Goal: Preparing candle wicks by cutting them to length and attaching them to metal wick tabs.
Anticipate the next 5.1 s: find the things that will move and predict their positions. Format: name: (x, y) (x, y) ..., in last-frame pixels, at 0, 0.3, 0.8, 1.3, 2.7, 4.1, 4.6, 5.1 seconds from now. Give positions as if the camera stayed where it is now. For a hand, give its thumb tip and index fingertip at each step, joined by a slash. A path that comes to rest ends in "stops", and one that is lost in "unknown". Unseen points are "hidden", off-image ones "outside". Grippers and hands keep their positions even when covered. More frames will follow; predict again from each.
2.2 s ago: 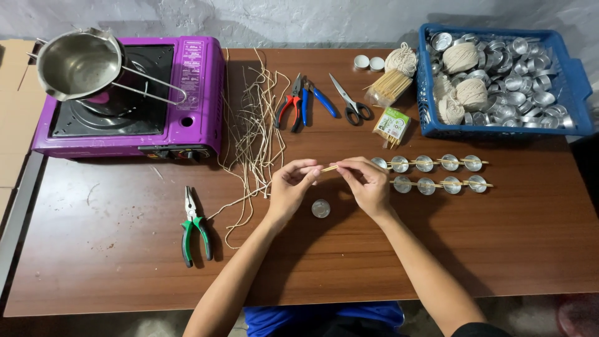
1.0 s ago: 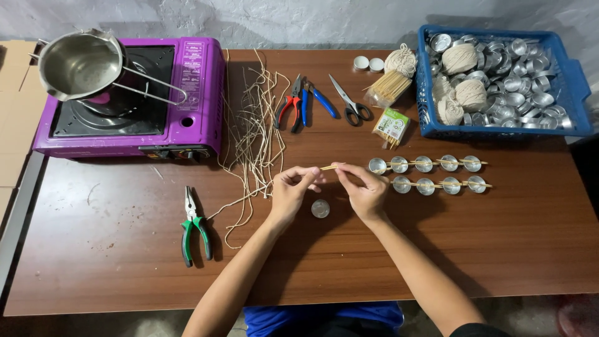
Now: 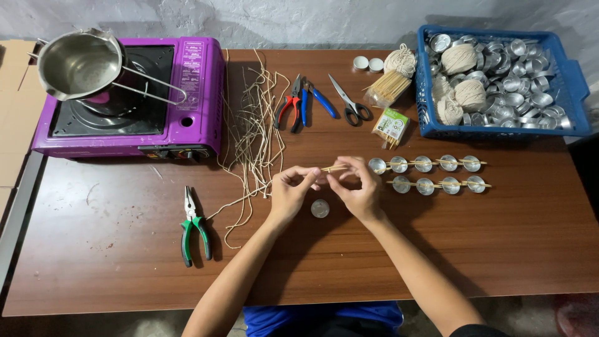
wooden toothpick wick holder with wick: (333, 168) (331, 173) (331, 176) (333, 176) (325, 175) (322, 182) (320, 197) (319, 203)
left hand: (321, 170)/(321, 169) (323, 176)/(322, 173) (328, 178)/(327, 177) (330, 178)/(329, 179) (322, 177)/(319, 170) (311, 180)/(309, 172) (309, 200)/(307, 190) (307, 207)/(309, 198)
right hand: (328, 173)/(339, 158) (335, 171)/(330, 170) (336, 175)/(333, 174) (339, 171)/(335, 173) (331, 175)/(328, 173) (331, 183)/(326, 182) (327, 196)/(321, 194) (330, 203)/(326, 200)

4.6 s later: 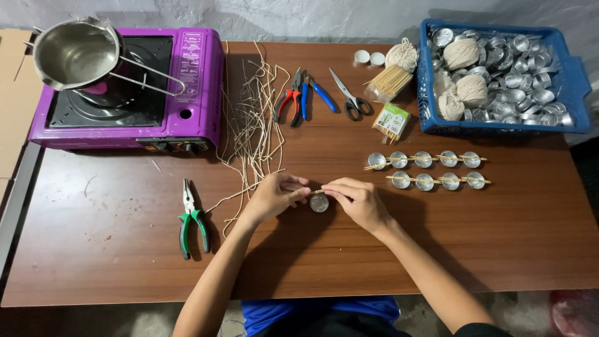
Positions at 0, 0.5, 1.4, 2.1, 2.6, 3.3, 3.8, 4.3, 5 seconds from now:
wooden toothpick wick holder with wick: (320, 191) (318, 197) (320, 201) (323, 202) (324, 204) (375, 184) stops
aluminium tealight cup: (319, 203) (319, 203) (319, 203) (319, 203) (324, 204) (375, 185) stops
left hand: (309, 194)/(306, 184) (307, 201)/(308, 192) (309, 203)/(309, 195) (311, 203)/(310, 196) (303, 190)/(298, 189) stops
right hand: (326, 190)/(320, 189) (330, 198)/(326, 194) (331, 202)/(327, 200) (331, 209)/(330, 193) (322, 215)/(324, 195) (372, 195)/(377, 176) (373, 193)/(378, 176) (375, 191)/(380, 175) (380, 183)/(384, 181)

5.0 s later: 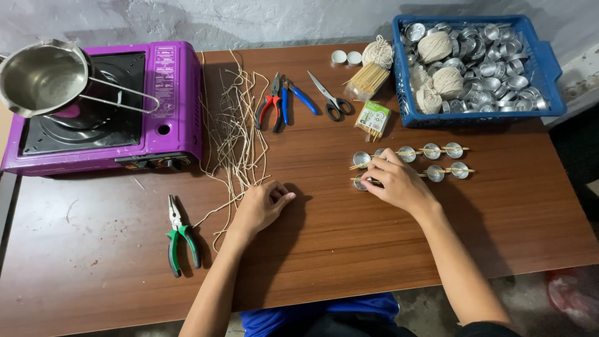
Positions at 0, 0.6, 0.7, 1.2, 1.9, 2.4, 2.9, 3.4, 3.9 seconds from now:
left hand: (292, 197)/(286, 195) (291, 197)/(286, 195) (291, 197)/(285, 195) (291, 196)/(286, 195) (291, 197)/(286, 195) (260, 181)/(255, 178) (243, 179)/(240, 169) (247, 177)/(242, 173) (246, 177)/(242, 174)
right hand: (365, 182)/(369, 179) (365, 181)/(368, 178) (363, 182)/(366, 178) (359, 191)/(364, 178) (360, 189)/(362, 177) (319, 171)/(317, 158) (266, 157)/(263, 156) (255, 145)/(260, 141) (257, 141)/(265, 142)

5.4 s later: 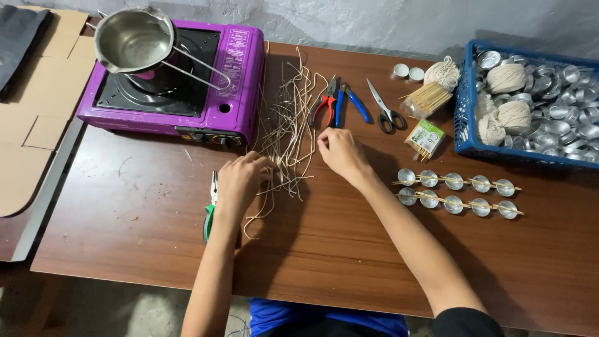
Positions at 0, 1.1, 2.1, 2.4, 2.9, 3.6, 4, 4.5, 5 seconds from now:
blue-handled flush cutters: (347, 102) (347, 102) (347, 102) (347, 102) (344, 98) (347, 106) (364, 182) (348, 199) (345, 197)
thin piece of waxed wick: (312, 139) (311, 172) (329, 154) (325, 158) (315, 154) (318, 155) (322, 156) (336, 166) (339, 167)
left hand: (270, 176)/(272, 168) (277, 163)/(278, 158) (298, 179)/(295, 160) (320, 167)/(323, 163) (312, 158)/(316, 158) (315, 158)/(318, 156) (318, 159)/(320, 158) (332, 169)/(335, 169) (336, 170)/(340, 168)
right hand: (320, 143)/(319, 142) (319, 181)/(321, 168) (341, 154)/(334, 151) (336, 158)/(329, 154) (339, 110)/(359, 99) (328, 118)/(362, 108) (367, 177)/(351, 183) (348, 201)/(338, 199) (343, 202)/(337, 203)

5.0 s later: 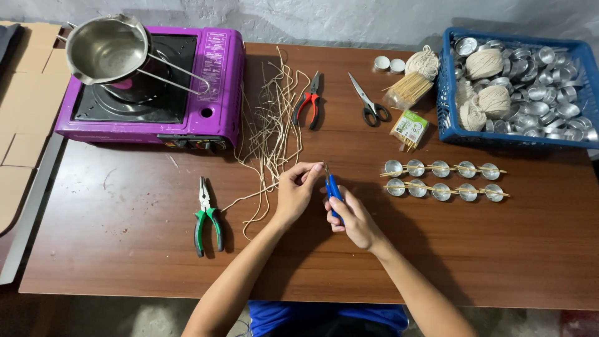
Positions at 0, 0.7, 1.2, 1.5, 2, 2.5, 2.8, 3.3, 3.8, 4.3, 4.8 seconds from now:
blue-handled flush cutters: (333, 193) (334, 190) (339, 192) (342, 191) (351, 189) (357, 186) (363, 188) (353, 193) (355, 196) (355, 202) (354, 205)
thin piece of waxed wick: (324, 164) (327, 165) (328, 167) hidden hidden hidden hidden hidden hidden (331, 175) (327, 180)
left hand: (321, 167)/(325, 165) (324, 168)/(328, 166) (323, 169)/(328, 169) (303, 164)/(306, 158) (269, 162)/(268, 158) (267, 163)/(265, 159) (269, 163)/(266, 160) (273, 164)/(269, 162) (287, 169)/(284, 165) (316, 185)/(321, 170) (327, 189)/(322, 179)
right hand: (330, 198)/(324, 199) (335, 198)/(328, 197) (342, 192)/(329, 194) (344, 191)/(333, 196) (366, 189)/(332, 184) (369, 179)/(341, 184) (381, 180)/(342, 183) (368, 181)/(336, 194) (368, 182)/(339, 199) (370, 187)/(339, 207) (371, 192)/(337, 210)

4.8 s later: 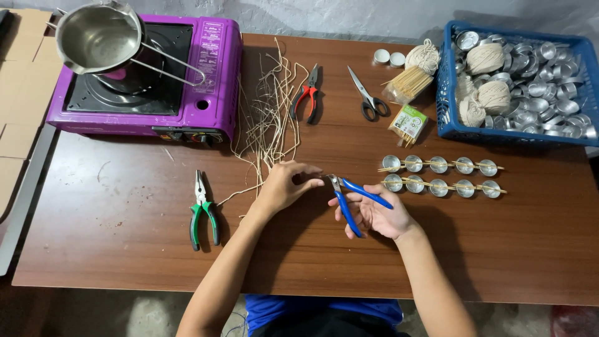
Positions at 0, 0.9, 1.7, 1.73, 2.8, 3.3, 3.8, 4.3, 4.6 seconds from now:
blue-handled flush cutters: (352, 199) (364, 137) (326, 87) (326, 87) (336, 91) stops
thin piece of waxed wick: (325, 174) (310, 165) (307, 163) (308, 163) (312, 164) stops
left hand: (325, 183)/(320, 173) (309, 171)/(306, 167) stops
right hand: (369, 186)/(334, 204) (350, 146)/(365, 149) (316, 96)/(340, 85) (318, 95)/(341, 86) (409, 147)/(412, 143) (408, 140)/(417, 144) (405, 142)/(413, 150) (417, 133)/(420, 140) (418, 137)/(419, 140)

